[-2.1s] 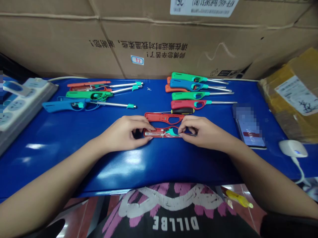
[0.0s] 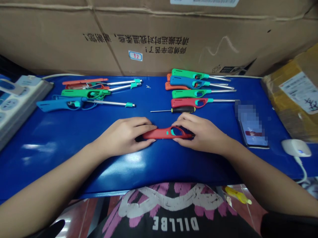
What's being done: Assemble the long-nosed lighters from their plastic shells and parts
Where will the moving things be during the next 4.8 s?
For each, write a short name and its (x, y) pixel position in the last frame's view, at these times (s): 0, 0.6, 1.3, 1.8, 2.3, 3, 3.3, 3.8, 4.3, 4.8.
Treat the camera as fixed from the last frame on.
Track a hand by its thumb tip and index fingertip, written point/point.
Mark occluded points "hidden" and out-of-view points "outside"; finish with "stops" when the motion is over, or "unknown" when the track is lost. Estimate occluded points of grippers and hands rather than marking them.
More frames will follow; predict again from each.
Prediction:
red long-nosed lighter body: (167, 136) (167, 136) (165, 133) (167, 134) (168, 134) (167, 128) (165, 128) (166, 134) (164, 127) (160, 127)
left hand: (152, 139)/(157, 131) (155, 142)/(158, 131) (154, 136)/(156, 129) (158, 140)/(157, 136) (158, 140)/(158, 135) (154, 137)/(160, 129) (155, 127)/(158, 124) (162, 141)/(166, 132) (155, 129)/(159, 126) (159, 134)/(159, 124)
right hand: (177, 139)/(172, 130) (176, 139)/(172, 130) (176, 138)/(170, 129) (175, 139)/(171, 134) (174, 138)/(170, 135) (181, 131)/(180, 128) (179, 133)/(174, 123) (175, 139)/(167, 129) (175, 133)/(173, 127) (176, 132)/(173, 127)

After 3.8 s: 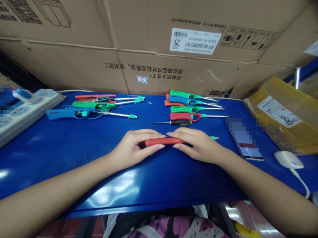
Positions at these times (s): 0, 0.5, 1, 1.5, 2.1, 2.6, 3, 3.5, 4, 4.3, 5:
red long-nosed lighter body: (166, 141) (164, 136) (160, 136) (145, 119) (145, 118) (153, 124) (157, 132) (157, 137) (157, 144) (157, 138) (157, 138)
left hand: (162, 147)/(166, 139) (157, 135)/(160, 133) (161, 139)/(160, 131) (142, 114)/(140, 120) (143, 114)/(144, 112) (150, 129)/(151, 119) (155, 138)/(156, 128) (159, 145)/(161, 136) (159, 150)/(166, 143) (160, 144)/(162, 138) (160, 143)/(160, 144)
right hand: (175, 145)/(167, 137) (175, 141)/(172, 137) (176, 141)/(172, 137) (188, 127)/(185, 120) (192, 126)/(192, 129) (191, 132)/(192, 135) (188, 137)/(189, 141) (183, 140)/(187, 145) (181, 145)/(186, 150) (179, 142)/(183, 145) (179, 141)/(185, 146)

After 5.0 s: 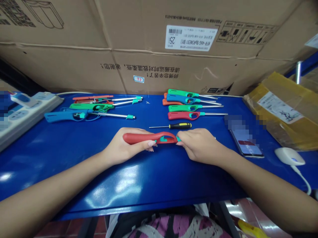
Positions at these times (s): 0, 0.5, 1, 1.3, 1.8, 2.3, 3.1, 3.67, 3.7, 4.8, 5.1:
red long-nosed lighter body: (154, 138) (153, 138) (153, 143) (155, 138) (162, 147) (160, 147) (158, 154) (156, 149) (154, 148) (162, 133) (165, 134)
left hand: (157, 143)/(158, 144) (156, 142)/(156, 145) (155, 150)/(159, 150) (153, 146)/(160, 139) (165, 151)/(164, 145) (161, 151)/(160, 147) (164, 158)/(159, 162) (159, 154)/(161, 143) (157, 153)/(160, 141) (156, 137)/(155, 128) (155, 137)/(156, 131)
right hand: (177, 141)/(183, 145) (177, 142)/(181, 142) (178, 144)/(184, 147) (179, 141)/(182, 141) (169, 150)/(172, 147) (173, 149)/(172, 145) (172, 153)/(169, 153) (170, 147)/(170, 146) (172, 145)/(171, 144) (177, 137)/(178, 136) (175, 137)/(177, 136)

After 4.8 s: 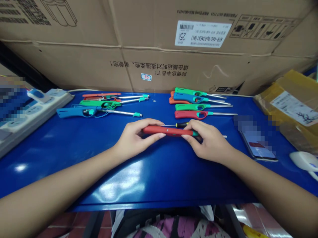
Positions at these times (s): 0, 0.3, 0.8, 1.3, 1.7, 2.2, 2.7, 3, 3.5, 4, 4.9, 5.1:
red long-nosed lighter body: (170, 132) (174, 132) (177, 139) (178, 143) (178, 143) (177, 144) (179, 144) (184, 147) stops
black and yellow screwdriver: (180, 125) (180, 125) (181, 126) (176, 122) (168, 116) (169, 115) (175, 111) (179, 106) (193, 115) (194, 115) (196, 119) (195, 119)
small silver screw: hidden hidden hidden (152, 101) (152, 101) (152, 101) (151, 112) (146, 111) (167, 133) (164, 131) (163, 143) (163, 143)
left hand: (163, 135)/(163, 126) (163, 135)/(164, 129) (161, 133)/(164, 133) (165, 150)/(171, 138) (167, 154)/(170, 140) (166, 152)/(171, 140) (167, 153)/(171, 139) (171, 156)/(174, 141) (169, 147)/(170, 136) (165, 135)/(166, 136) (167, 146)/(165, 150) (167, 146)/(165, 150)
right hand: (185, 136)/(186, 135) (183, 136)/(184, 135) (190, 125)/(189, 126) (179, 127)/(181, 128) (169, 119)/(172, 121) (169, 118)/(173, 121) (176, 111)/(180, 114) (191, 98)/(193, 108) (197, 104)/(196, 111) (202, 104)/(203, 111) stops

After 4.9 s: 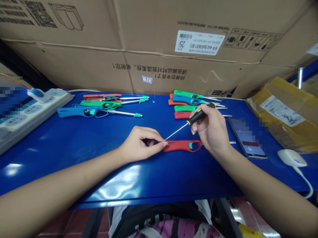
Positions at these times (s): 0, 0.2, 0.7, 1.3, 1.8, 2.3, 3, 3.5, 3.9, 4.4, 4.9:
black and yellow screwdriver: (194, 118) (194, 118) (194, 119) (193, 118) (192, 118) (182, 129) (182, 131) (178, 130) (174, 128) (182, 126) (181, 126)
small silver screw: (164, 141) (164, 141) (165, 139) (163, 134) (168, 137) (163, 146) (163, 148) (165, 147) (166, 147) hidden hidden
left hand: (168, 144)/(166, 147) (168, 144)/(166, 148) (168, 142)/(167, 144) (166, 136)/(166, 137) (168, 153)/(172, 135) (169, 155)/(172, 142) (169, 154)/(172, 143) (169, 153)/(171, 143) (170, 153)/(171, 143) (169, 154)/(172, 143) (167, 155)/(173, 145)
right hand: (201, 104)/(202, 111) (200, 104)/(201, 111) (200, 105)/(203, 112) (202, 103)/(201, 111) (201, 96)/(200, 102) (187, 113)/(187, 118) (185, 119)/(185, 122) unknown

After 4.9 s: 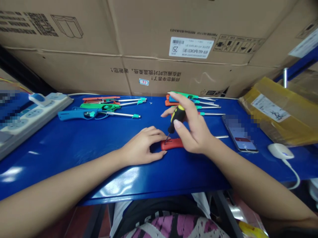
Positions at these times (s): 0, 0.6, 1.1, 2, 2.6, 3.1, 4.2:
red long-nosed lighter body: (177, 143) (174, 145) (178, 144) (179, 143) (176, 144) (177, 144) (171, 146)
black and yellow screwdriver: (174, 124) (179, 126) (175, 127) (176, 127) (175, 130) (180, 130) (175, 134)
right hand: (173, 124)/(168, 97) (168, 130)/(166, 116) (171, 126)/(168, 112) (180, 121)/(171, 110) (172, 126)/(170, 116) (174, 125)/(173, 116) (171, 138)/(166, 124)

